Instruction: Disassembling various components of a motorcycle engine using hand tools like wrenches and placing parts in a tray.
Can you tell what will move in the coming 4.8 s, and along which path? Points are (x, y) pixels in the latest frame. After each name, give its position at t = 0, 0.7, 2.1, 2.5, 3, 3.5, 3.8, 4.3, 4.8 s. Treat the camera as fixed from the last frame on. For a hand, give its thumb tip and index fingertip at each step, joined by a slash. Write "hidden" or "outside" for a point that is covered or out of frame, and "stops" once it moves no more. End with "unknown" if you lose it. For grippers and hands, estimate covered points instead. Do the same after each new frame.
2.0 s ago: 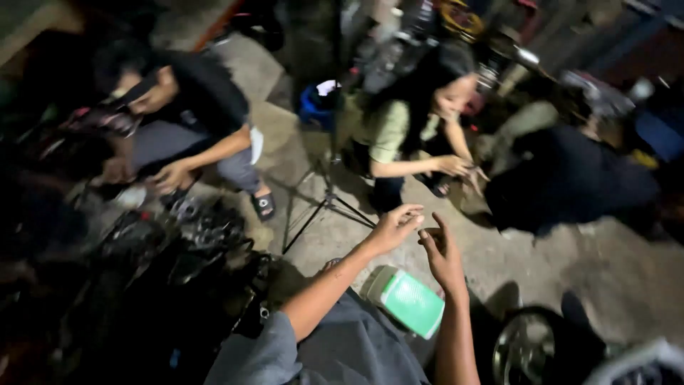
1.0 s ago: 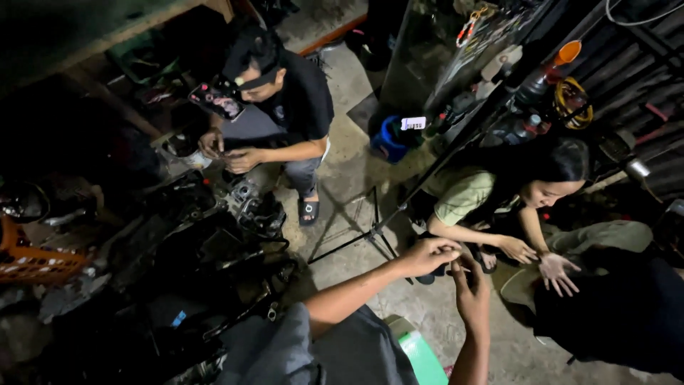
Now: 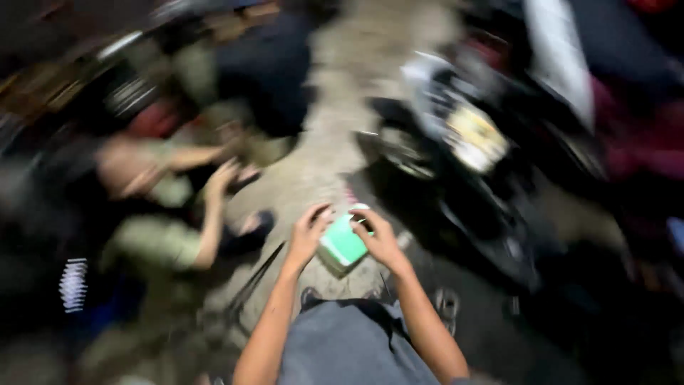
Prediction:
left hand: (327, 212)/(330, 203) (486, 256)/(487, 249) (320, 157)/(320, 159) (309, 98)/(311, 103) outside outside outside outside outside
right hand: (353, 224)/(350, 210) (518, 310)/(520, 301) (371, 156)/(368, 149) (368, 109)/(366, 105) outside outside outside outside outside

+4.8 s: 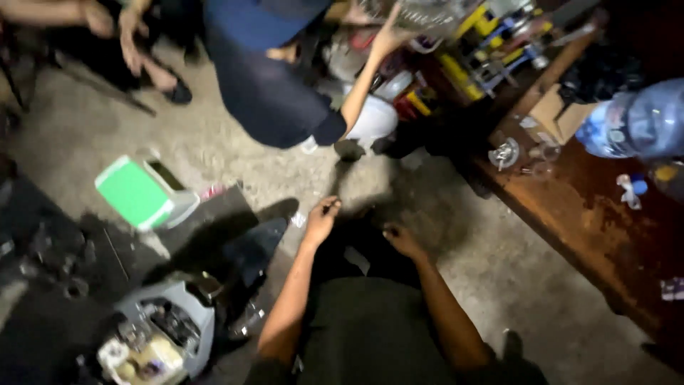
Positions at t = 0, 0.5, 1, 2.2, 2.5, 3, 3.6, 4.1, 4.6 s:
dark T-handle socket wrench: hidden hidden (352, 145) (352, 145) (352, 145) (335, 163) (330, 164) (350, 169) (352, 223)
olive green sandal: (348, 150) (348, 150) (343, 143) (336, 159) (336, 169) (340, 179) (348, 145) (347, 149) hidden
left hand: (338, 203)/(336, 199) (341, 171)/(338, 176) (342, 159)/(337, 150) (347, 178)/(339, 179) (335, 168)/(333, 167) (334, 154)/(332, 155) (328, 155)/(328, 154) (356, 170)/(357, 169) (348, 187)/(329, 176)
right hand: (384, 231)/(385, 224) (351, 179)/(351, 172) (347, 155)/(354, 143) (339, 157)/(342, 153) (337, 170)/(338, 164) (336, 177)/(336, 172) (347, 150)/(352, 141) (360, 173)/(364, 167) (379, 174)/(379, 173)

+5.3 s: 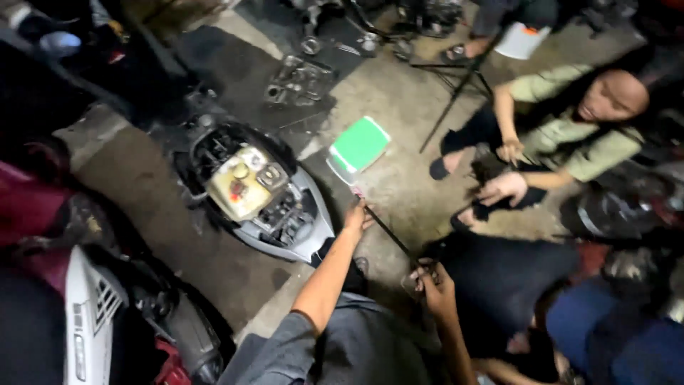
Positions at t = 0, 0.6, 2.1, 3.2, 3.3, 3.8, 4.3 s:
dark T-handle socket wrench: (391, 234) (357, 106) outside outside outside outside outside
left hand: (363, 199)/(370, 201) (330, 135)/(316, 141) (316, 10)/(302, 28) outside outside (322, 3)/(316, 6) outside/(314, 1)
right hand: (421, 269)/(419, 264) (398, 156)/(393, 155) outside outside outside (349, 21)/(347, 19) (345, 28)/(344, 28)

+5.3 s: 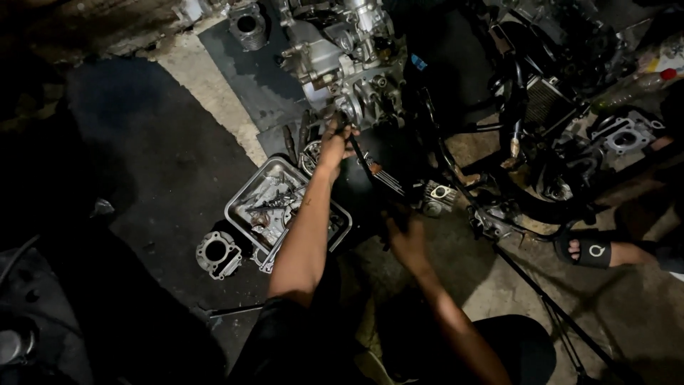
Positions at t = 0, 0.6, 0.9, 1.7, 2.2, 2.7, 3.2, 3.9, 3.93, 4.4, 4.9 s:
dark T-handle socket wrench: (366, 169) (370, 168) (371, 168) (370, 163) (373, 164) (372, 162) (371, 169) (379, 178) (380, 177) stops
left hand: (347, 127)/(344, 118) (346, 126)/(346, 116) (348, 125)/(341, 114) (347, 124)/(340, 114) (356, 133)/(350, 127) (360, 135)/(354, 129) (370, 137)/(356, 139) (379, 140)/(360, 143) (379, 140)/(359, 143) (371, 136)/(366, 135) (369, 139)/(366, 139)
right hand: (387, 214)/(383, 210) (388, 206)/(387, 201) (390, 202)/(388, 194) (392, 196)/(392, 188) (388, 190)/(388, 192) (394, 211)/(394, 216) (408, 212)/(396, 195) (402, 218)/(389, 203) (400, 217)/(389, 203) (398, 207)/(416, 188) (414, 216)/(445, 196)

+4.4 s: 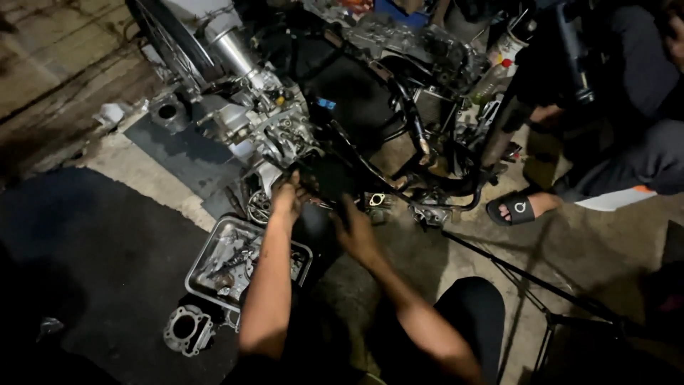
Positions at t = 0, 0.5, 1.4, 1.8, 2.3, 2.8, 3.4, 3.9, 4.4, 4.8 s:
dark T-handle socket wrench: (314, 198) (316, 195) (321, 200) (325, 202) (322, 203) (316, 203) (321, 206) (324, 206) (326, 204) (329, 201)
left hand: (299, 169)/(297, 171) (299, 172)/(298, 174) (304, 172)/(296, 181) (308, 175)/(299, 182) (301, 173)/(294, 181) (305, 174)/(303, 181) (315, 171)/(316, 180) (312, 173)/(316, 177) stops
right hand: (331, 215)/(341, 196) (343, 216)/(360, 191) (342, 229)/(335, 199) (337, 223)/(358, 199) (350, 216)/(356, 188) (357, 257)/(360, 258) (333, 266)/(325, 257) (323, 251)/(313, 222) (331, 250)/(324, 213) (348, 260)/(358, 256)

